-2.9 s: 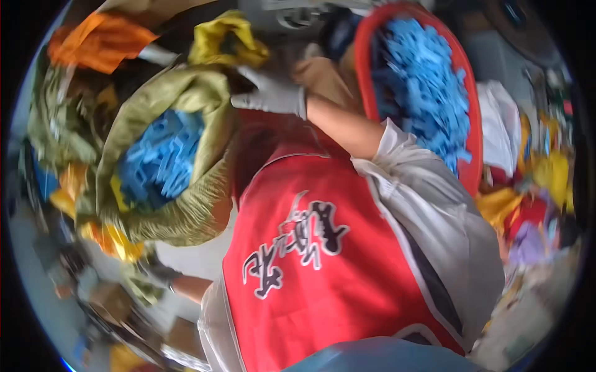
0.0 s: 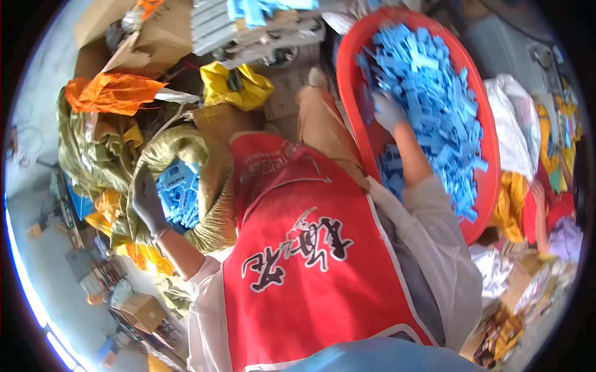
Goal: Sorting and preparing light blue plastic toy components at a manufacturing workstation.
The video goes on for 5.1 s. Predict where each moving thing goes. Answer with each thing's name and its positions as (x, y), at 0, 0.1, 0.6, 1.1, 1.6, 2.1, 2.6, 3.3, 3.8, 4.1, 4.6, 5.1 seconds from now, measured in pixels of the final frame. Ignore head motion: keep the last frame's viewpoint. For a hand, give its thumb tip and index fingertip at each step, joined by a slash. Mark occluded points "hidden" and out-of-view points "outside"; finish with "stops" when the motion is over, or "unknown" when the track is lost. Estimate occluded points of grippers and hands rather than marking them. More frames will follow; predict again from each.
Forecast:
light blue toy pistol shell: (261, 7) (261, 7) (261, 7) outside (159, 139) hidden hidden hidden hidden hidden hidden hidden
light blue toy pistol shell: hidden (375, 109) (393, 93) (373, 10) (243, 6) (250, 9) (258, 13) (258, 13) (258, 13) outside (194, 41) (128, 194)
light blue toy pistol shell: hidden hidden hidden hidden hidden hidden hidden hidden (381, 120) (397, 106) outside (255, 11)
left hand: (147, 172)/(144, 164) (151, 164)/(148, 155) (213, 44)/(203, 27) (222, 19)/(216, 3) (161, 165)/(149, 157) (141, 223)/(137, 222) (156, 187)/(154, 180) (167, 164)/(165, 155) (193, 75)/(193, 63) (233, 20)/(228, 4) (185, 73)/(175, 60) (137, 216)/(131, 209)
right hand: (379, 110)/(374, 94) (387, 115)/(383, 101) (413, 110)/(416, 95) (402, 45)/(401, 28) outside (404, 78)/(406, 69) (387, 100)/(393, 93) (381, 131)/(378, 121) (390, 138)/(390, 128) (415, 117)/(402, 112) (341, 9)/outside (355, 8)/outside

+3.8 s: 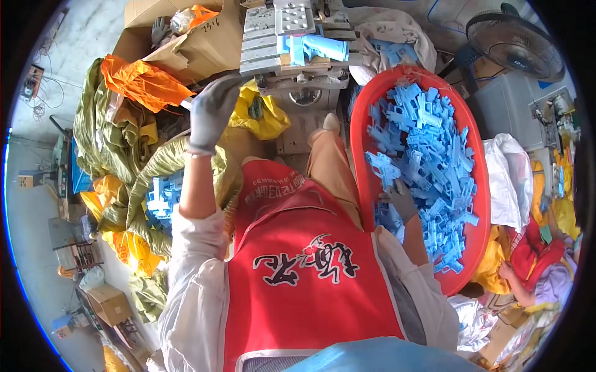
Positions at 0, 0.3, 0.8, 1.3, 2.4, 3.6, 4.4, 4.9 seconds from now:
light blue toy pistol shell: (312, 47) (312, 44) (251, 61) (139, 178) hidden hidden hidden hidden
light blue toy pistol shell: (384, 169) (399, 158) (343, 41) (306, 53) (306, 53) (311, 36) (168, 150) hidden
light blue toy pistol shell: hidden hidden hidden hidden hidden (409, 58) (307, 50) (307, 50)
left hand: (236, 90)/(238, 79) (281, 53)/(279, 38) (227, 86)/(222, 72) (139, 203)/(135, 195) (173, 173)/(172, 166) (284, 45)/(280, 33) (157, 178)/(154, 169) (128, 221)/(129, 213)
right hand: (389, 188)/(391, 179) (414, 170)/(403, 165) (368, 64)/(366, 44) (379, 65)/(375, 50) (378, 139)/(386, 136) (429, 80)/(424, 66) (369, 46)/(364, 30) (374, 120)/(375, 105)

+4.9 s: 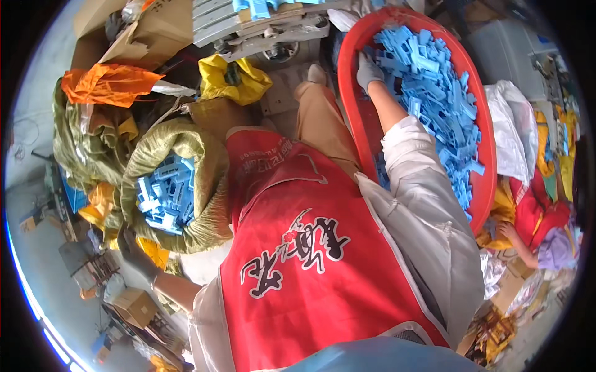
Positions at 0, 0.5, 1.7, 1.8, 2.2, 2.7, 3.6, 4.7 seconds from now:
light blue toy pistol shell: (265, 7) (265, 7) (231, 5) (196, 35) (130, 174) hidden hidden hidden
light blue toy pistol shell: hidden (386, 93) outside outside outside outside outside outside
light blue toy pistol shell: hidden hidden hidden hidden hidden hidden (388, 107) (405, 36)
left hand: (124, 233)/(123, 224) (131, 186)/(131, 177) (200, 31)/(193, 15) (171, 69)/(162, 53) (133, 202)/(125, 194) (122, 211)/(120, 201) (148, 152)/(148, 142) (241, 7)/outside
right hand: (361, 66)/(359, 49) (393, 83)/(395, 80) (392, 11)/outside outside outside (384, 95)/(381, 80) (399, 122)/(405, 107) (419, 70)/(412, 56)

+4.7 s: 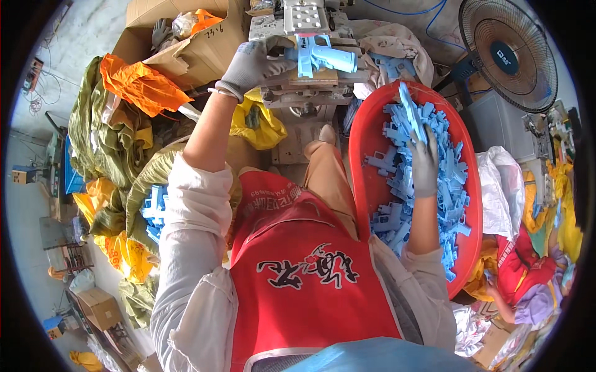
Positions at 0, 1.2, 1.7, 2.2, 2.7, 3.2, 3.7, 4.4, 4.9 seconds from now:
light blue toy pistol shell: (412, 113) (319, 66) (319, 66) (319, 66) (319, 66) (319, 58) (191, 139) hidden hidden
light blue toy pistol shell: (382, 162) (382, 162) (368, 162) (366, 182) (375, 175) (407, 118) (313, 56) stops
left hand: (291, 65)/(288, 47) (122, 229)/(120, 224) (134, 201)/(135, 194) (163, 168)/(164, 160) (247, 81)/(249, 70) (288, 66)/(288, 48) (176, 164)/(170, 150) (131, 191)/(131, 181) (168, 159)/(169, 151)
right hand: (419, 142)/(415, 129) (381, 160)/(380, 152) (368, 153)/(372, 151) (364, 187)/(365, 176) (374, 181)/(375, 171) (406, 138)/(408, 123) (333, 66)/(319, 48) (440, 208)/(450, 210) (421, 200)/(440, 208)

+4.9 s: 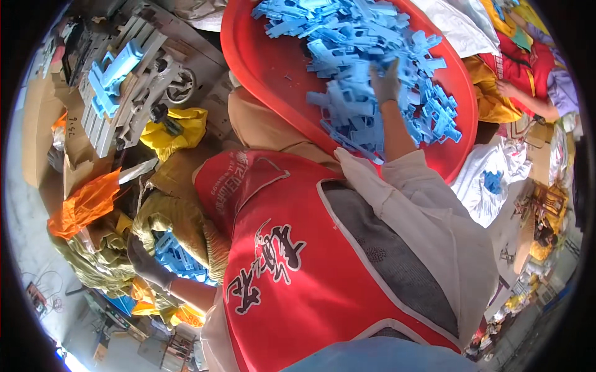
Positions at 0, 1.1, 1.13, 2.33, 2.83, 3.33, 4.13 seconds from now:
light blue toy pistol shell: (114, 76) (114, 76) (114, 76) (88, 142) (126, 235) hidden hidden
light blue toy pistol shell: hidden hidden hidden (96, 85) (106, 104) stops
left hand: (132, 243)/(129, 235) (143, 256)/(139, 248) (144, 254)/(140, 246) (96, 176)/(84, 170) (144, 258)/(133, 253) (154, 297)/(149, 293) (112, 190)/(103, 182)
right hand: (369, 65)/(396, 59) (291, 63)/(293, 59) (292, 62)/(293, 59) (161, 29)/(149, 22) (155, 31)/(142, 25) (290, 65)/(292, 57) (350, 64)/(342, 48)

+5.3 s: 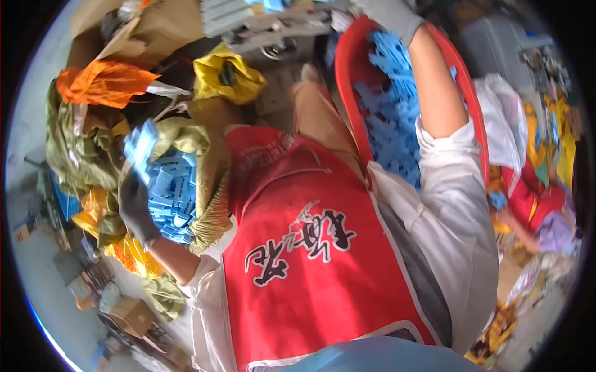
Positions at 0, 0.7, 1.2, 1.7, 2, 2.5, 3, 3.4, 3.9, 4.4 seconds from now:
light blue toy pistol shell: (270, 5) (270, 5) (270, 5) (270, 5) (270, 5) (206, 15) (131, 155) hidden hidden hidden
light blue toy pistol shell: hidden hidden (390, 122) (386, 93) (388, 81) outside (257, 1) stops
left hand: (140, 181)/(132, 172) (122, 192)/(120, 184) (166, 88)/(166, 78) (224, 19)/(215, 3) (252, 8)/outside (182, 52)/(173, 36) (132, 190)/(124, 180) (115, 215)/(113, 205) (130, 184)/(129, 174) (144, 155)/(144, 146)
right hand: outside (367, 92)/(369, 83) (400, 129)/(402, 117) (402, 106)/(401, 98) (410, 100)/(406, 90) (355, 1)/outside (362, 25)/(354, 8) (381, 127)/(382, 121) (393, 151)/(399, 142) (371, 157)/(373, 145)

